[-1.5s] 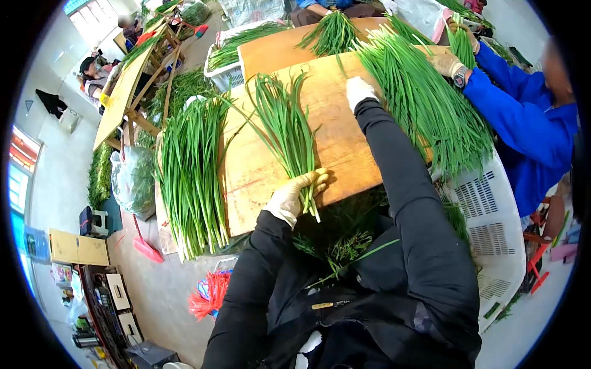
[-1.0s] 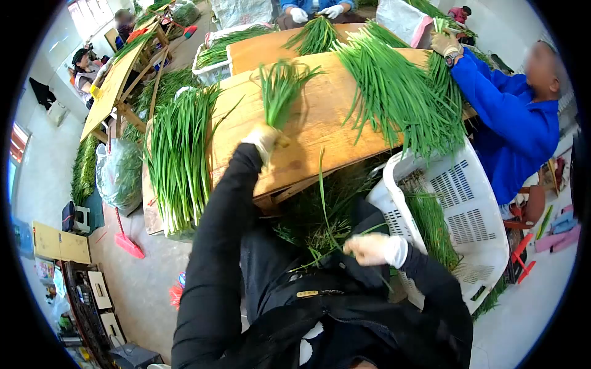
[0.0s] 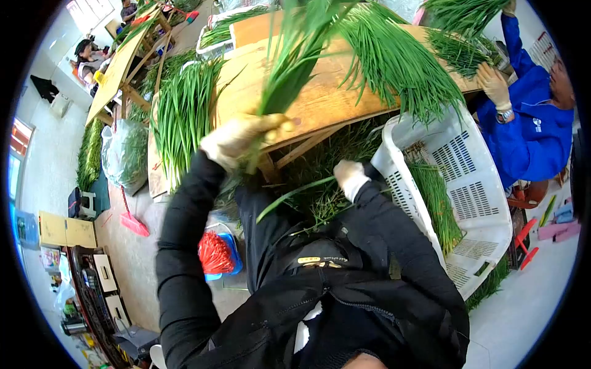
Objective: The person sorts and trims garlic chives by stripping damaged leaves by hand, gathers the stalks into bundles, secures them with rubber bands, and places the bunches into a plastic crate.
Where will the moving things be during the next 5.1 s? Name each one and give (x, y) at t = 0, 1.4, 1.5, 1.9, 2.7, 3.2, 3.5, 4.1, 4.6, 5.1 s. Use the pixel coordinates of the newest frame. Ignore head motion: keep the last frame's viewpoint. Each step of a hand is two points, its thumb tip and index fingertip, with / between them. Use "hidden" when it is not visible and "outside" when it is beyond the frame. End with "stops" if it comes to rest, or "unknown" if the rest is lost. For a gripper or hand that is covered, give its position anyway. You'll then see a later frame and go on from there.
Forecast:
small bunch of garlic chives: (288, 74) (279, 25) (268, 41) (188, 62) (279, 78) (285, 121) (283, 114) (185, 117) (175, 118) hidden
left hand: (281, 116)/(288, 105) (301, 75)/(273, 46) (282, 88)/(267, 71) (228, 78)/(235, 66) (278, 53)/(280, 47) (311, 158)/(312, 153) (299, 150)/(298, 148) (187, 153)/(169, 129) (170, 149)/(171, 135) (203, 154)/(207, 124)
right hand: (344, 177)/(344, 177) (246, 48)/(242, 31) (246, 81)/(240, 52) (299, 162)/(290, 163) (289, 134)/(287, 138) (299, 185)/(306, 190) (311, 217)/(301, 209) (176, 79)/(176, 84) (171, 99)/(171, 111) (200, 102)/(204, 76)

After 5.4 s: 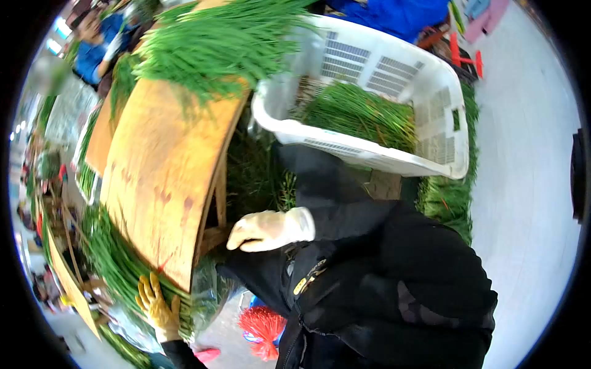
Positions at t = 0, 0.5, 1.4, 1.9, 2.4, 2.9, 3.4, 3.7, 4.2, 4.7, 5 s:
large bunch of garlic chives with yellowed leaves: hidden (372, 110) (375, 112) (389, 106) (409, 88) (403, 101) (411, 99) (459, 77) (473, 78) (222, 37) (140, 177)
left hand: (179, 297)/(150, 276) (169, 266)/(143, 247) (311, 151)/(311, 133) (344, 134)/(344, 123) (424, 121)/(414, 137) (414, 136)/(412, 142) (443, 148)/(433, 143) (416, 158)/(405, 149) (470, 162)/(446, 132) (294, 95)/(273, 45) (157, 196)/(143, 189)
right hand: (244, 250)/(234, 247) (413, 131)/(419, 118) (402, 141)/(398, 124) (421, 122)/(416, 119) (444, 106)/(433, 109) (423, 119)/(416, 124) (438, 123)/(429, 126) (489, 116)/(475, 116) (509, 143)/(490, 135) (318, 148)/(286, 94) (190, 212)/(175, 170)

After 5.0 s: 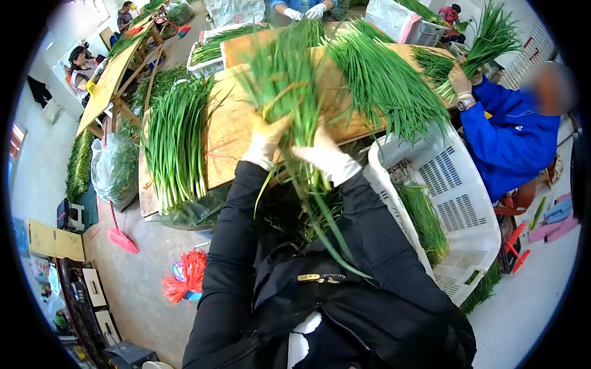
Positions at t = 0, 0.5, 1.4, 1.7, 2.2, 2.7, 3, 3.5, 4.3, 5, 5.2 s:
large bunch of garlic chives with yellowed leaves: (288, 97) (279, 117) (279, 117) (277, 133) (297, 36) (291, 49) (286, 75) (271, 54) (202, 195) (222, 206) (216, 213)
left hand: (291, 116)/(282, 103) (256, 133)/(250, 125) (235, 104)/(217, 104) (271, 101)/(270, 99) (303, 6)/outside (315, 6)/outside (325, 8)/outside outside (89, 144)/(97, 155) (117, 160)/(125, 167) (108, 181)/(114, 189)
right hand: (295, 148)/(310, 120) (342, 128)/(336, 144) (323, 91)/(328, 109) (267, 105)/(286, 107) (274, 45)/(277, 9) (268, 31)/(278, 5) (255, 56)/(268, 24) (269, 104)/(271, 39) (360, 219)/(355, 201) (370, 194)/(360, 200) (393, 190)/(388, 198)

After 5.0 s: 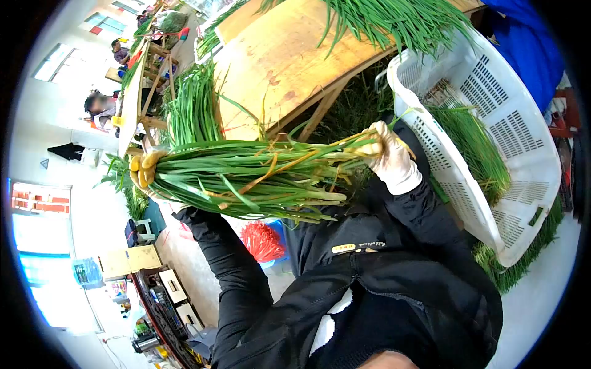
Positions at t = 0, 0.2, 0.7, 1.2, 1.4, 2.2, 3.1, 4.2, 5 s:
large bunch of garlic chives with yellowed leaves: (231, 175) (227, 184) (202, 204) (219, 184) (250, 152) (201, 150) (216, 143) (261, 126) (269, 127)
left hand: (130, 170)/(137, 173) (127, 189)/(132, 193) (107, 220)/(108, 218) (147, 153)/(161, 150) (220, 107)/(242, 104) (175, 120)/(188, 98) (200, 109)/(203, 87) (248, 92)/(273, 86) (266, 90)/(278, 85)
right hand: (386, 122)/(375, 131) (421, 113)/(417, 124) (451, 81)/(445, 83) (424, 8)/(428, 15) outside (370, 158)/(371, 148) outside/(293, 2) (240, 50)/(248, 54) (259, 9)/(268, 15)

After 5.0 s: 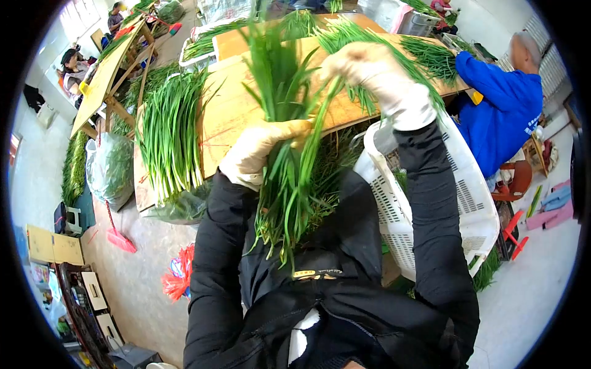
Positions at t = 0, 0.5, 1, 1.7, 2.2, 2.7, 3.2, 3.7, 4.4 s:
large bunch of garlic chives with yellowed leaves: (284, 157) (217, 181) (183, 245) (176, 254) (188, 229) (228, 211) (217, 205) (226, 197) (208, 190)
left hand: (303, 125)/(308, 124) (185, 143)/(191, 123) (131, 240)/(128, 219) (127, 251)/(125, 233) (115, 222)/(112, 199) (138, 195)/(136, 165) (111, 183)/(112, 161) (120, 169)/(138, 156) (106, 157)/(114, 148)
right hand: (340, 60)/(334, 65) (465, 28)/(448, 20) outside (206, 160)/(190, 145) (277, 204)/(256, 190) (316, 205)/(307, 172) (350, 176)/(344, 174) (296, 197)/(299, 194) (330, 213)/(333, 178)

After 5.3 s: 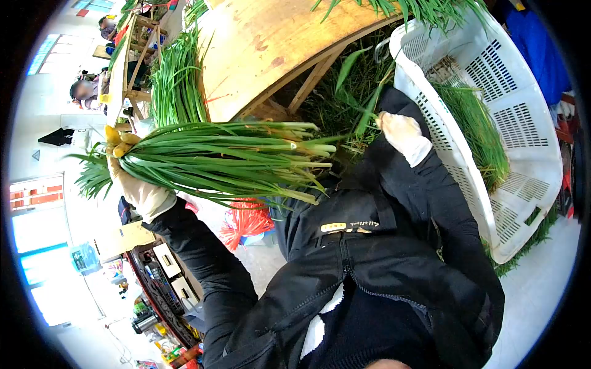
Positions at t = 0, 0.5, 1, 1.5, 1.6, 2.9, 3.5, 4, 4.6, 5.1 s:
large bunch of garlic chives with yellowed leaves: (208, 159) (202, 153) (196, 158) (198, 160) (191, 162) (190, 140) (182, 129) (187, 58) (203, 38) (158, 50)
left hand: (113, 151)/(111, 131) (96, 151)/(99, 140) (90, 153)/(93, 143) (91, 153)/(94, 146) (89, 158)/(90, 151) (76, 161)/(82, 144) (70, 149)/(77, 133) (48, 70)/(49, 60) (89, 43)/(81, 38) (61, 76)/(56, 58)
right hand: (374, 122)/(377, 125) (317, 133)/(323, 129) (293, 149)/(291, 140) (320, 147)/(324, 141) (354, 135)/(358, 130) (325, 162)/(326, 163) (318, 131)/(313, 133) (307, 151)/(285, 91) (356, 135)/(352, 142) (343, 152)/(341, 82)

